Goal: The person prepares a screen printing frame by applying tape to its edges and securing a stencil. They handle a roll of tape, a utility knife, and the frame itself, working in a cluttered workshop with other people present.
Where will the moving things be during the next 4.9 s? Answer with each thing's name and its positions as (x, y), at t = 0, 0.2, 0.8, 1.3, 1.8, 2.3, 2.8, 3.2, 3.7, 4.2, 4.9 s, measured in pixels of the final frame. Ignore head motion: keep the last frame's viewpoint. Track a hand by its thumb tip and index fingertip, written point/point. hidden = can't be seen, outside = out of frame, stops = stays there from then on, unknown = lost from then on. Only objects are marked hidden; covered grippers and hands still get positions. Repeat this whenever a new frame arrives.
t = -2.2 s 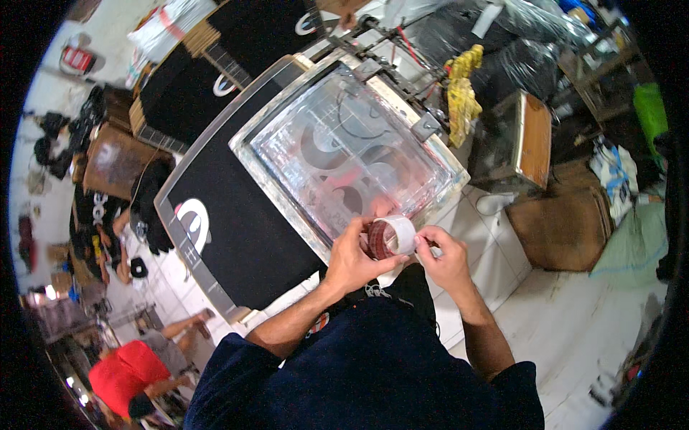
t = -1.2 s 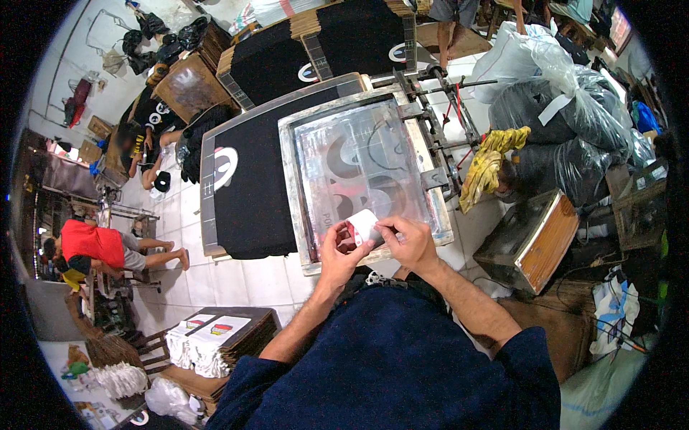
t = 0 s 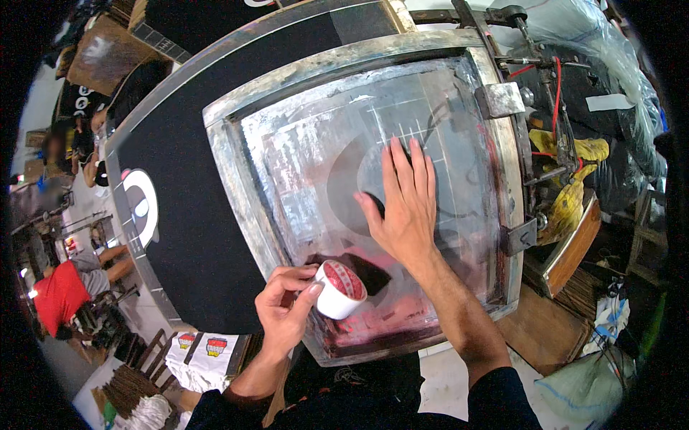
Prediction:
roll of clear tape: (339, 289) (331, 270) (312, 211) (377, 194) (444, 320) (392, 322) (392, 322) (392, 322) (392, 322) hidden hidden
left hand: (319, 288)/(313, 288) (305, 261)/(298, 261) (282, 188)/(278, 188) (368, 150)/(358, 160) (358, 72)/(352, 67) (264, 175)/(255, 168) (272, 178)/(266, 155) (265, 170)/(256, 137) (246, 147)/(220, 123) outside outside
right hand: (366, 197)/(388, 152) (352, 170)/(376, 127) (362, 177)/(375, 129) (385, 230)/(402, 180) (454, 332)/(469, 287) (392, 185)/(391, 151) (374, 119)/(372, 86) (359, 101)/(372, 95) (423, 255)/(421, 237) (433, 406)/(434, 402) outside

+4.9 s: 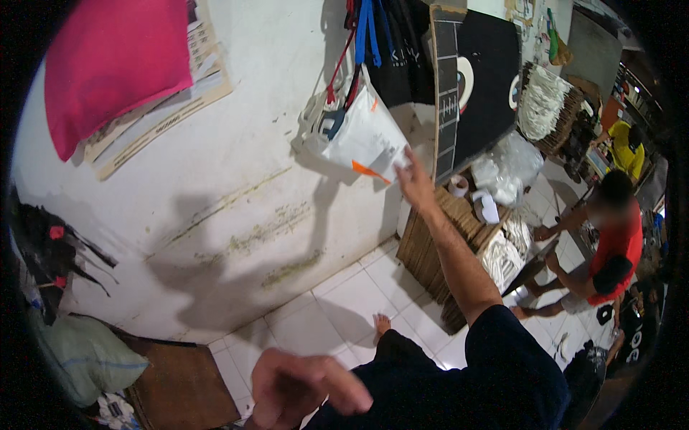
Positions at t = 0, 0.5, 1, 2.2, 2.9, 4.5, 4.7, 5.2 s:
left hand: (264, 392)/(315, 362) (373, 189)/(387, 187) (379, 146)/(390, 147) (393, 127)/(395, 110) (369, 158)/(379, 144) outside unknown
right hand: (393, 170)/(405, 153) (398, 75)/(402, 77) (429, 93)/(442, 91) (414, 86)/(420, 74) (436, 77)/(439, 75) outside outside unknown

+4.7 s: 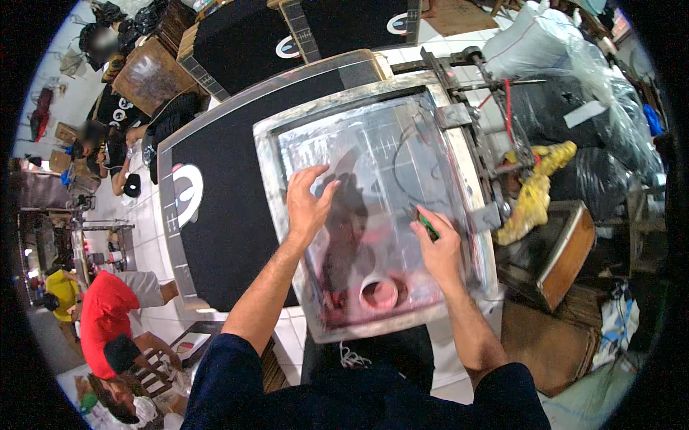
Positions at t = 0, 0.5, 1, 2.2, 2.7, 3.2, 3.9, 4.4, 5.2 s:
green-handled snips: (426, 224) (388, 136) (388, 129) (381, 129) (385, 130) (380, 127) (386, 124) stops
left hand: (335, 183)/(326, 169) (349, 133)/(351, 125) (350, 138)/(354, 129) (351, 137)/(353, 127) (353, 138)/(356, 129) (353, 136)/(353, 128) (351, 136)/(351, 127) (352, 135)/(353, 129) (334, 136)/(331, 133)
right hand: (416, 222)/(421, 205) (386, 141)/(389, 127) (383, 135)/(382, 121) (384, 131)/(383, 123) (386, 135)/(385, 122) (380, 134)/(378, 124) (384, 128)/(386, 121) stops

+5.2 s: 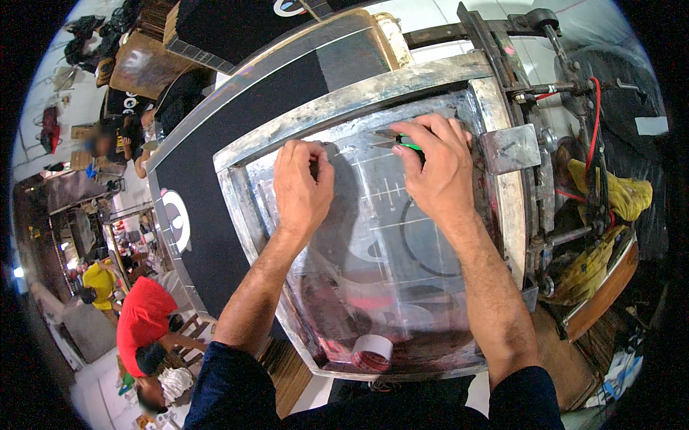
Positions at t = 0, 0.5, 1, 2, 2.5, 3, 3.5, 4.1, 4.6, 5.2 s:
green-handled snips: (401, 141) (403, 140) (404, 140) (410, 133) (410, 128) (425, 110) (304, 365) hidden hidden hidden
left hand: (325, 156)/(319, 152) (340, 147)/(337, 143) (292, 157)/(290, 156) (411, 222)/(368, 173) (404, 214)/(354, 161) (415, 285)/(409, 258) (319, 415)/(312, 410) (425, 401)/(435, 400) (403, 414)/(412, 411) (400, 425)/(405, 422)
right hand: (404, 150)/(399, 129) (406, 147)/(401, 128) (405, 149)/(401, 128) (407, 139)/(408, 119) (405, 138)/(408, 118) (414, 116)/(415, 103) (312, 371)/(297, 361) outside outside outside

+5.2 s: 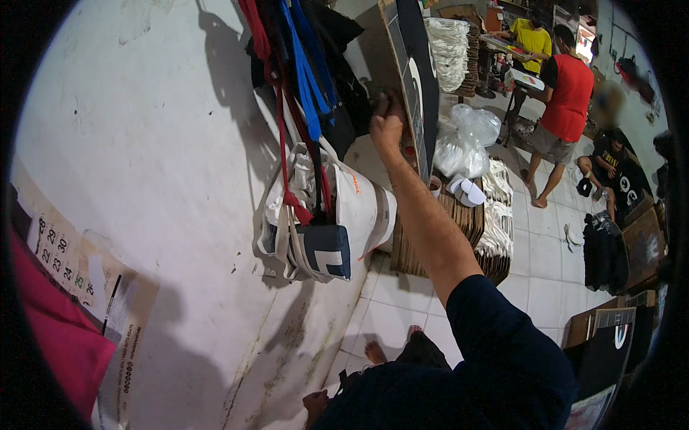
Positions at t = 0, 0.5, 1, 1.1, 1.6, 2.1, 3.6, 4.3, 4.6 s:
left hand: (325, 390)/(325, 394) (337, 392)/(335, 396) (330, 373)/(326, 375) (326, 363)/(322, 364) (397, 312)/(394, 306) (474, 338)/(472, 328) (574, 407)/(572, 404) unknown
right hand: (381, 93)/(383, 87) (350, 83)/(354, 82) (405, 291)/(396, 278) (436, 331)/(435, 319) outside outside (593, 410)/(592, 410) outside unknown

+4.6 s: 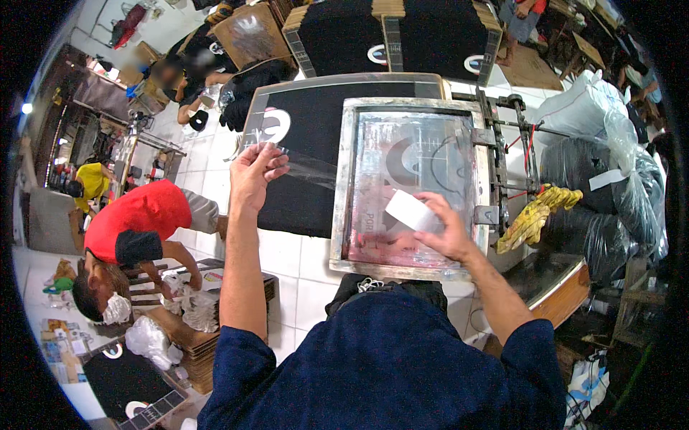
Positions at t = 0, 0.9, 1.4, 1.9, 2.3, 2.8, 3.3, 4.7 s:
roll of clear tape: (413, 213) (361, 336) (418, 348) (552, 328) (597, 291) (611, 334) (570, 325) (418, 243)
left hand: (269, 145)/(273, 147) (213, 239)/(226, 229) (240, 233)/(260, 223) (348, 280)/(381, 251) (380, 358)/(434, 307) (431, 257)/(418, 202) (400, 190)/(415, 204) (422, 116)/(421, 113)
right hand: (415, 237)/(419, 219) (357, 328)/(358, 294) (404, 325)/(412, 317) (543, 317)/(547, 307) (593, 278)/(595, 272) (605, 322)/(608, 312) (562, 309)/(561, 304) (418, 234)/(435, 227)

